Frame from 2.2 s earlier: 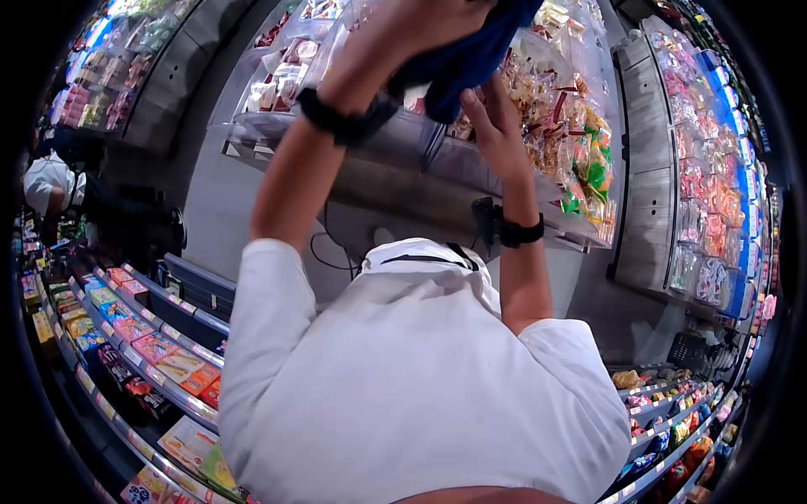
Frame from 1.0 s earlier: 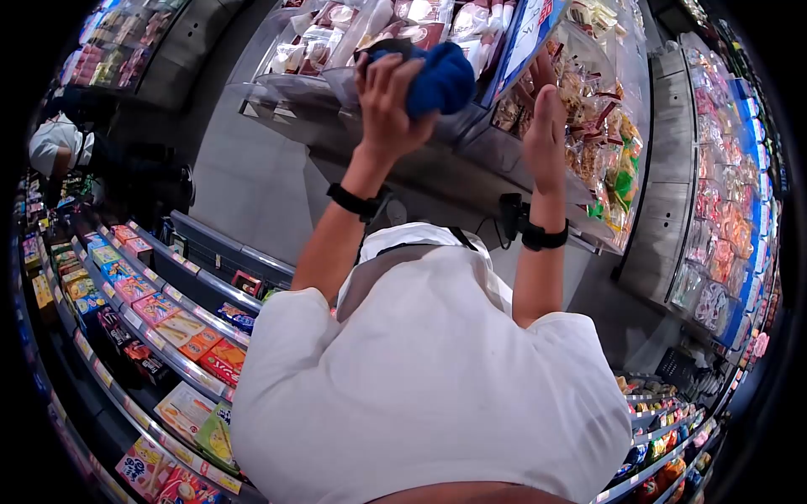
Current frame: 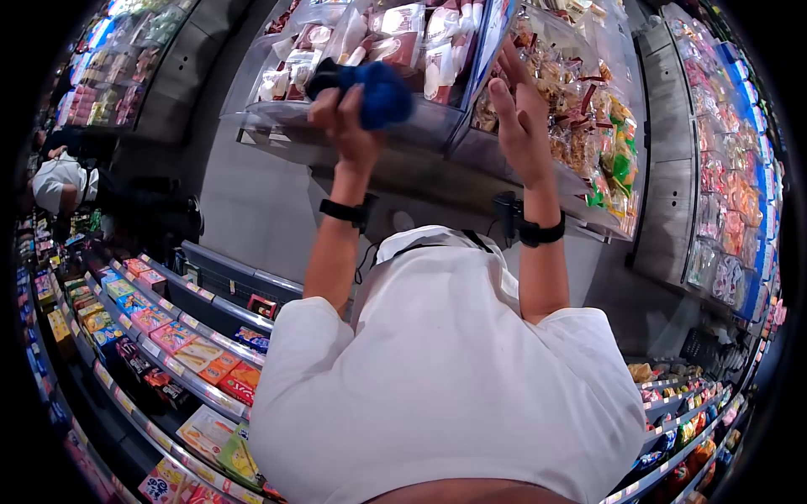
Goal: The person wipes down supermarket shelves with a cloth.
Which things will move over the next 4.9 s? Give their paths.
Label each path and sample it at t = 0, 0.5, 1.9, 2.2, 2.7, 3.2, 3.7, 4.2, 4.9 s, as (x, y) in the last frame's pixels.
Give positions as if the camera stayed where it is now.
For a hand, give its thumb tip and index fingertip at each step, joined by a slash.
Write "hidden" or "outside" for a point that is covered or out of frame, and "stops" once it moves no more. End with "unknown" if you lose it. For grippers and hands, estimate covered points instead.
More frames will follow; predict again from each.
blue cleaning cloth: (368, 92) (366, 92) (379, 149) (347, 149) (421, 158) (379, 153) (466, 181) (470, 185) (534, 210)
left hand: (393, 112)/(361, 86) (362, 107)/(362, 79) (376, 178)/(375, 147) (345, 166)/(335, 135) (423, 185)/(425, 158) (352, 157)/(348, 137) (431, 193)/(439, 184) (420, 191)/(437, 166) (521, 225)/(520, 205)
right hand: (491, 83)/(503, 39) (484, 87)/(505, 41) (411, 191)/(402, 168) (380, 181)/(367, 154) (412, 192)/(406, 171) (411, 190)/(403, 187) (478, 200)/(472, 190) (491, 204)/(488, 203) (529, 214)/(526, 204)

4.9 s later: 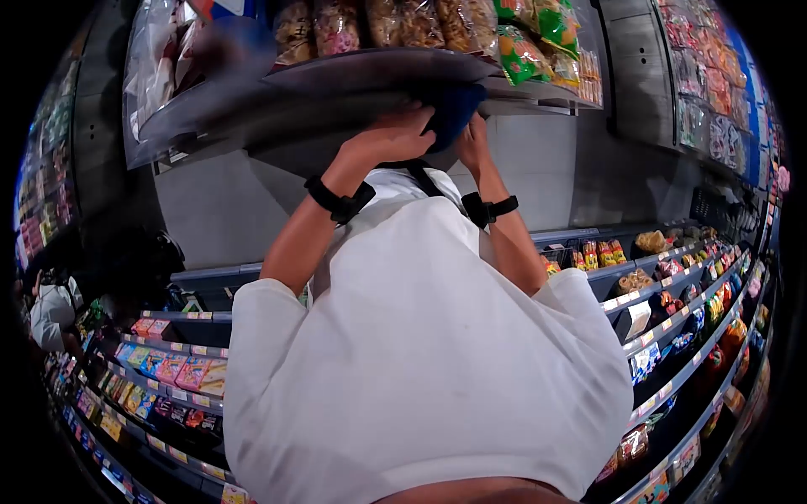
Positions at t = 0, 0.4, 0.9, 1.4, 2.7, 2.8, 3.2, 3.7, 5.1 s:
blue cleaning cloth: (450, 111) (448, 110) (465, 102) (540, 119) (481, 256) (478, 283) (475, 388) (460, 490) (502, 487)
left hand: (433, 137)/(428, 111) (416, 143)/(419, 109) (466, 136)/(487, 107) (524, 118)/(548, 107) (492, 250)/(454, 266) (487, 260)/(455, 280) (490, 371)/(477, 392) (592, 460)/(593, 468) (582, 460)/(584, 462)
right hand: (448, 116)/(441, 105) (464, 113)/(460, 106) (471, 112)/(461, 105) (551, 112)/(535, 113) (495, 255)/(482, 244) (502, 310)/(491, 302) (487, 388)/(471, 388) (471, 494)/(437, 500) (509, 481)/(498, 488)

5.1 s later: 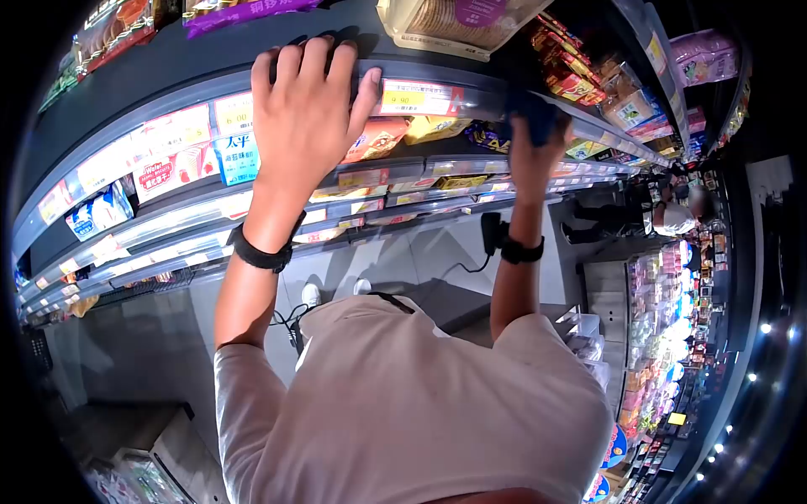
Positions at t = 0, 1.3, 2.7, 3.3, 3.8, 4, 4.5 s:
blue cleaning cloth: (532, 116) (422, 113) (417, 123) (495, 110) (572, 134) (557, 126) (516, 121)
left hand: (372, 71)/(347, 47) (345, 115)/(369, 35) (345, 171)/(352, 142) (447, 125)/(440, 109) (556, 140)/(544, 126) (532, 135)/(526, 127) (476, 144)/(470, 133)
right hand: (518, 115)/(530, 109) (371, 137)/(400, 114) (396, 126)/(395, 128) (488, 120)/(483, 127) (568, 131)/(563, 129) (546, 132)/(551, 130) (509, 130)/(514, 126)

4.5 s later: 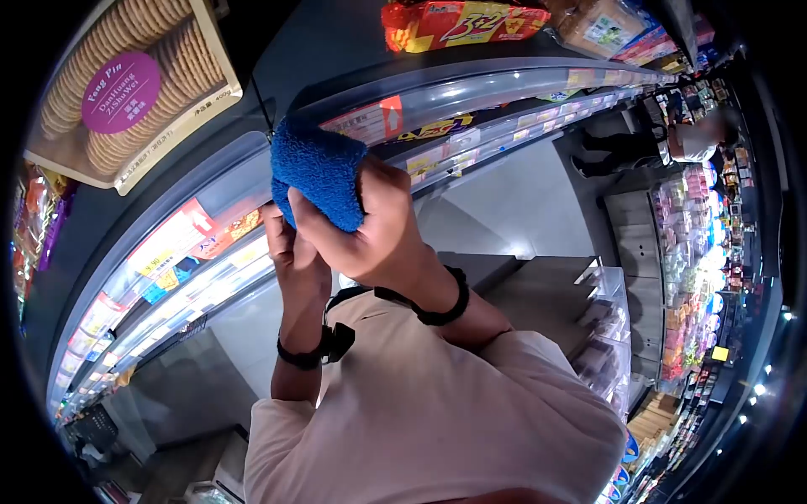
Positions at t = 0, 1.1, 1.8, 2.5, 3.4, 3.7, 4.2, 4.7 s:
blue cleaning cloth: (318, 174) (481, 102) (553, 87) (378, 154) (576, 89) (578, 89) (541, 92) (606, 91)
left hand: (301, 214)/(296, 195) (468, 101)/(451, 85) (544, 90)/(535, 72) (372, 145)/(357, 130) (571, 90)/(561, 85) (564, 91)/(554, 86) (519, 86)/(499, 80) (594, 86)/(587, 73)
right hand: (304, 202)/(316, 184) (522, 119)/(515, 114) (719, 260)/(727, 222) (700, 227)/(687, 201) (594, 112)/(610, 93) (599, 108)/(609, 84) (567, 116)/(580, 87) (628, 108)/(634, 92)

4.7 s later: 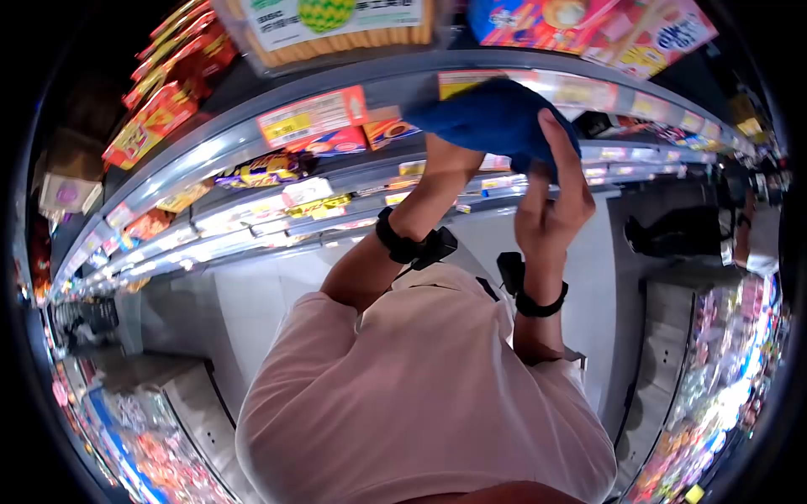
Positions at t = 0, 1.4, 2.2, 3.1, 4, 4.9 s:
blue cleaning cloth: (494, 121) (541, 113) (199, 181) (421, 122) (232, 229) (212, 230)
left hand: (493, 113)/(484, 89) (535, 120)/(535, 102) (189, 179)/(195, 165) (397, 136)/(431, 115) (232, 209)/(262, 194) (229, 252)/(225, 237)
right hand: (539, 158)/(542, 115) (544, 142)/(562, 112) (218, 203)/(190, 181) (417, 150)/(426, 119) (193, 237)/(190, 220) (220, 254)/(217, 215)

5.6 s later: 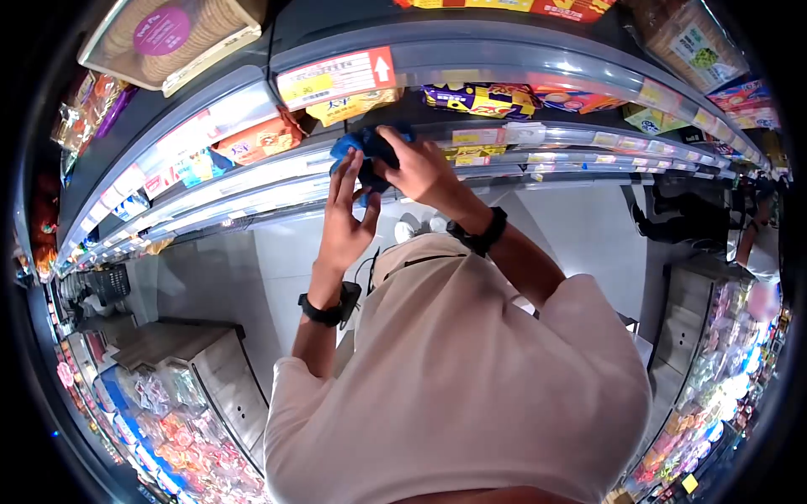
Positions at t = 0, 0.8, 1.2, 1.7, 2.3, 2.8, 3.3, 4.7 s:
blue cleaning cloth: (368, 156) (383, 144) (438, 138) (397, 151) (380, 153) (396, 143) (408, 141) (398, 312)
left hand: (376, 198)/(361, 151) (381, 187)/(361, 156) (435, 178)/(422, 137) (390, 191)/(387, 166) (377, 199)/(379, 161) (351, 202)/(354, 159) (393, 216)/(400, 173) (385, 298)/(397, 295)
right hand: (382, 162)/(383, 129) (375, 149)/(386, 121) (434, 142)/(444, 121) (390, 120)/(405, 120) (379, 133)/(399, 122) (396, 125)/(409, 112) (403, 117)/(426, 105) (375, 329)/(400, 326)

